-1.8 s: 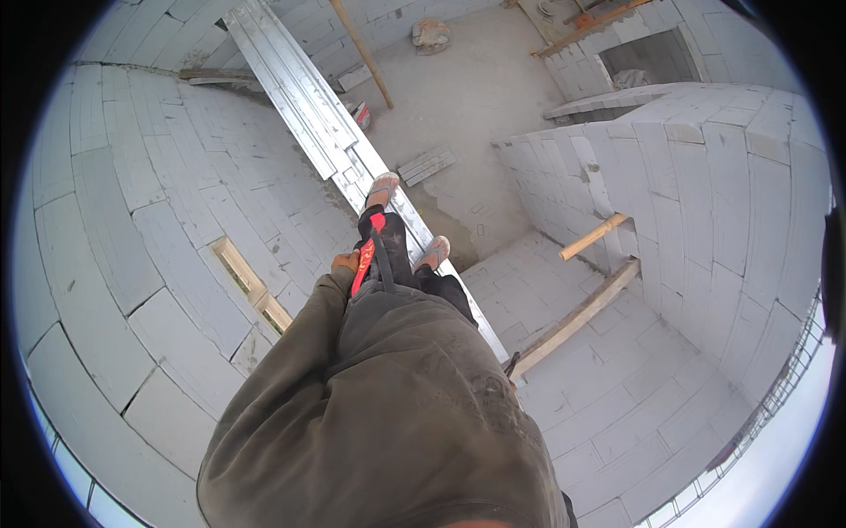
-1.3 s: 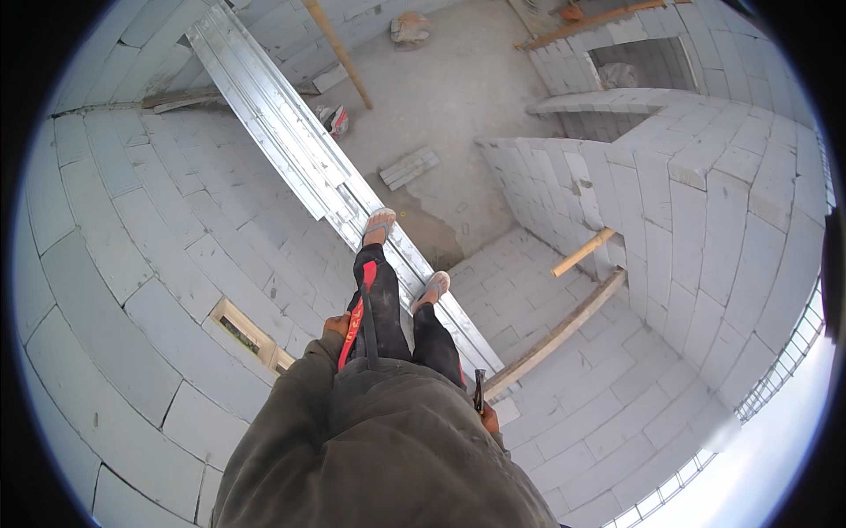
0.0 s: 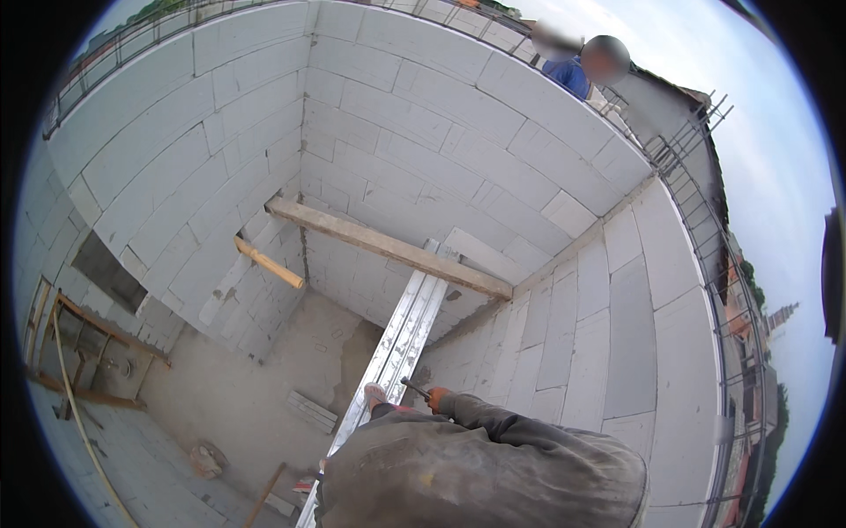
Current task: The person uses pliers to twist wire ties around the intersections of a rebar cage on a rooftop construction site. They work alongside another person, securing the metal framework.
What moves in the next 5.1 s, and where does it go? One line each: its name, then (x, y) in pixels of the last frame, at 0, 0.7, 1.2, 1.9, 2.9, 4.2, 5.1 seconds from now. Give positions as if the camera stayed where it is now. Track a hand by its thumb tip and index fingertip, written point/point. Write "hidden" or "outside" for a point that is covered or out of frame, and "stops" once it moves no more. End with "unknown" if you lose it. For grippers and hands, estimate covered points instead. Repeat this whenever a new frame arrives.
metal tie-wire pliers: (416, 388) (470, 404) (462, 390) (456, 398) (470, 340) (409, 347) (390, 366)
thin tie wire: hidden hidden hidden hidden hidden (375, 415) (339, 393)
left hand: (324, 454)/(326, 459) (335, 398)/(335, 402) (331, 432)/(329, 435) (318, 399)/(327, 416) (333, 415)/(344, 413) (383, 414)/(380, 430) (328, 395)/(340, 393)
right hand: (431, 409)/(430, 405) (470, 418)/(470, 421) (465, 403)/(464, 403) (463, 408)/(462, 409) (470, 349)/(466, 348) (410, 346)/(406, 339) (400, 367)/(394, 360)

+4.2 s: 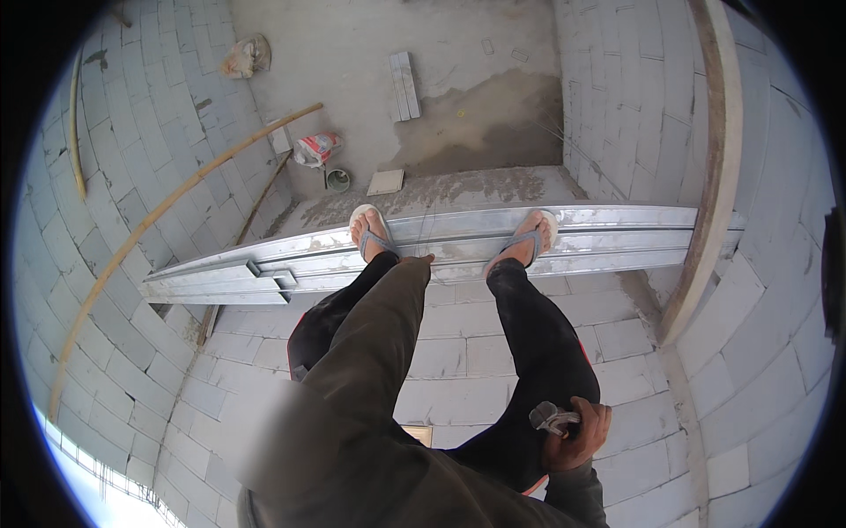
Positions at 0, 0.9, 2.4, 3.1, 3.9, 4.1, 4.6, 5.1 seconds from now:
metal tie-wire pliers: (556, 420) (488, 422) hidden hidden hidden hidden hidden hidden
thin tie wire: (426, 238) (333, 385) hidden hidden hidden hidden hidden hidden
left hand: (434, 255)/(409, 260) (302, 367)/(333, 385) unknown
right hand: (560, 414)/(576, 398) (495, 440)/(508, 425) unknown

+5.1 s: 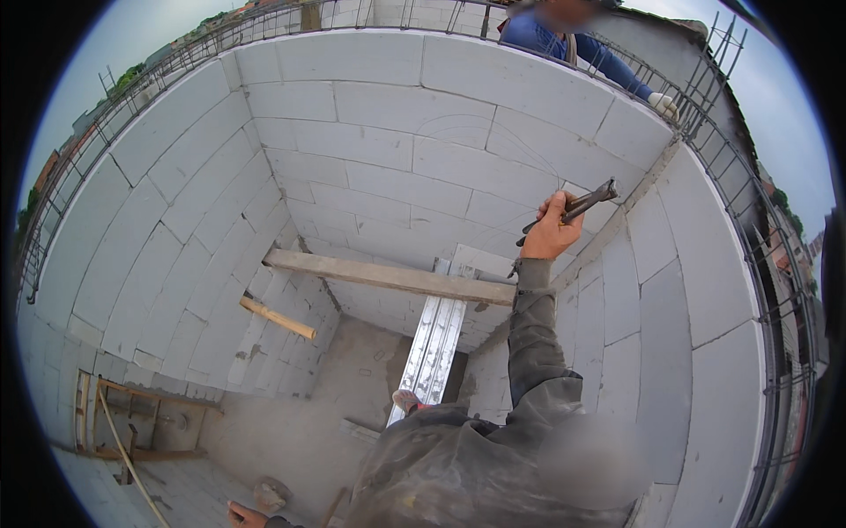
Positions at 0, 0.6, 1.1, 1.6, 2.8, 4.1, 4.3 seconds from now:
metal tie-wire pliers: (582, 205) (404, 359) (410, 432) (423, 413) (471, 331) (462, 308) (472, 312)
thin tie wire: hidden (309, 517) outside (348, 518) (352, 359) (372, 249) (400, 268)
left hand: (227, 501)/(229, 506) (308, 513)/(312, 517) outside (346, 516)/(356, 522) (353, 358)/(354, 355) (373, 248)/(369, 248) (404, 267)/(403, 267)
right hand: (559, 194)/(555, 196) (419, 363)/(418, 355) (422, 424)/(414, 419) (428, 423)/(436, 414) (470, 341)/(479, 341) (469, 305)/(470, 300) (477, 310)/(475, 306)

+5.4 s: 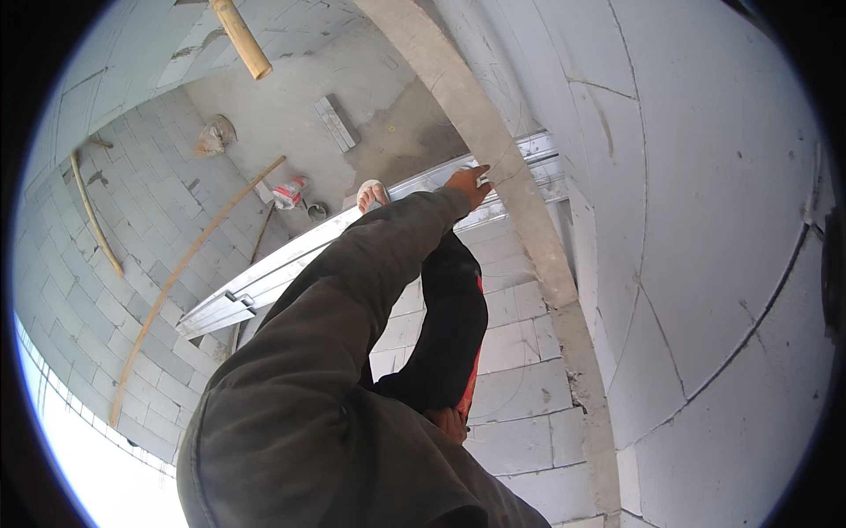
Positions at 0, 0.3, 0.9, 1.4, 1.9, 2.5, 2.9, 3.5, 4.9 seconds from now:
metal tie-wire pliers: (406, 404) (407, 400) (333, 450) (293, 470) (310, 469) outside outside outside hidden
thin tie wire: (486, 180) (385, 234) (337, 414) (265, 413) (150, 337) (106, 371) (78, 397) (91, 397) hidden
left hand: (492, 186)/(486, 167) (388, 243)/(385, 228) (339, 440)/(369, 409) (242, 417)/(279, 403) (134, 331)/(153, 333) (304, 448)/(343, 430) (74, 390)/(70, 394) (93, 401)/(88, 392) unknown
right hand: (423, 420)/(429, 410) (415, 415)/(425, 405) (334, 461)/(357, 454) (315, 482)/(336, 477) (329, 483)/(335, 469) outside outside outside unknown

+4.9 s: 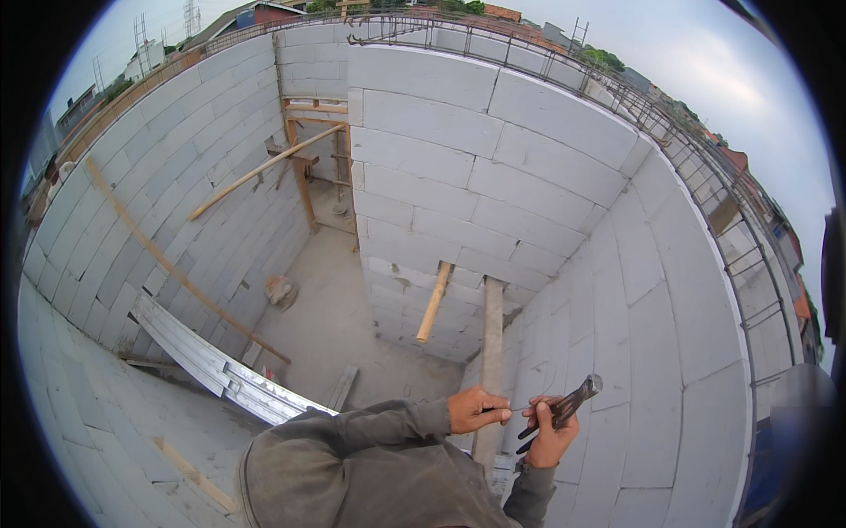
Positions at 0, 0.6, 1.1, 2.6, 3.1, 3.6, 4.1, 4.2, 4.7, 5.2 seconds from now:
metal tie-wire pliers: (566, 405) (553, 408) (544, 404) (554, 408) (524, 411) (512, 421) (561, 449) (559, 459) outside hidden
thin tie wire: (516, 409) (516, 416) (510, 415) (520, 417) (502, 414) (494, 408) (511, 414) (514, 422) (560, 486) outside
left hand: (509, 414)/(502, 420) (517, 420)/(509, 432) (508, 415)/(502, 427) (513, 420)/(516, 414) (500, 413)/(501, 419) (497, 415)/(495, 423) (509, 416)/(503, 423) (513, 424)/(507, 430) (559, 486)/(553, 486) outside
right hand: (542, 403)/(545, 402) (523, 413)/(541, 392) (519, 410)/(527, 404) (536, 417)/(538, 414) (513, 418)/(522, 409) (507, 423)/(513, 419) (546, 444)/(542, 432) (548, 453)/(544, 441) outside unknown

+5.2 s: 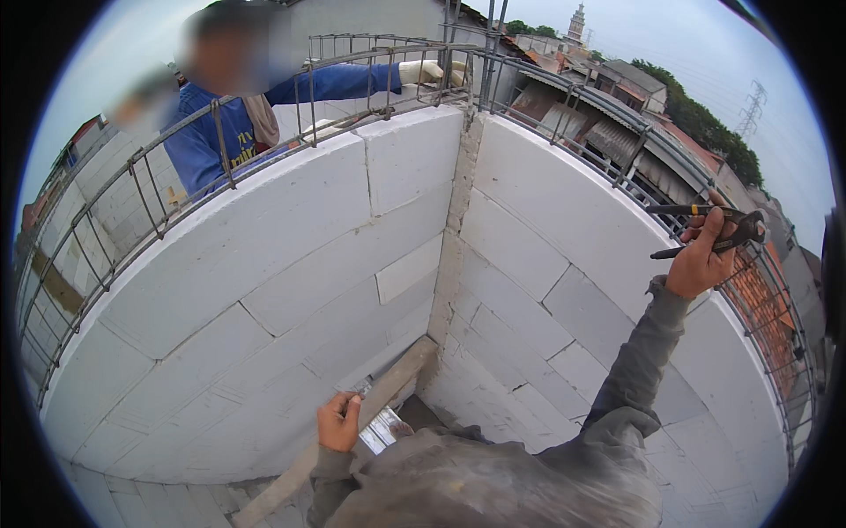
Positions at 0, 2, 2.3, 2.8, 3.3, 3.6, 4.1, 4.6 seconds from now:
metal tie-wire pliers: (720, 230) (701, 247) (717, 244) stops
thin tie wire: (358, 395) (277, 353) (319, 353) (433, 350) (407, 337) (431, 336) (422, 319) hidden
left hand: (355, 400)/(359, 401) (278, 356)/(285, 355) (324, 359)/(332, 362) (431, 355)/(437, 366) (406, 340)/(401, 344) (430, 343)/(427, 341) (430, 322)/(427, 330) (431, 337)/(435, 345)
right hand: (718, 209)/(712, 194) (724, 256)/(723, 260) (711, 305)/(732, 308) (442, 358)/(440, 347) (458, 372)/(458, 371) (469, 375)/(469, 377) (545, 320)/(550, 305) (475, 313)/(480, 269)

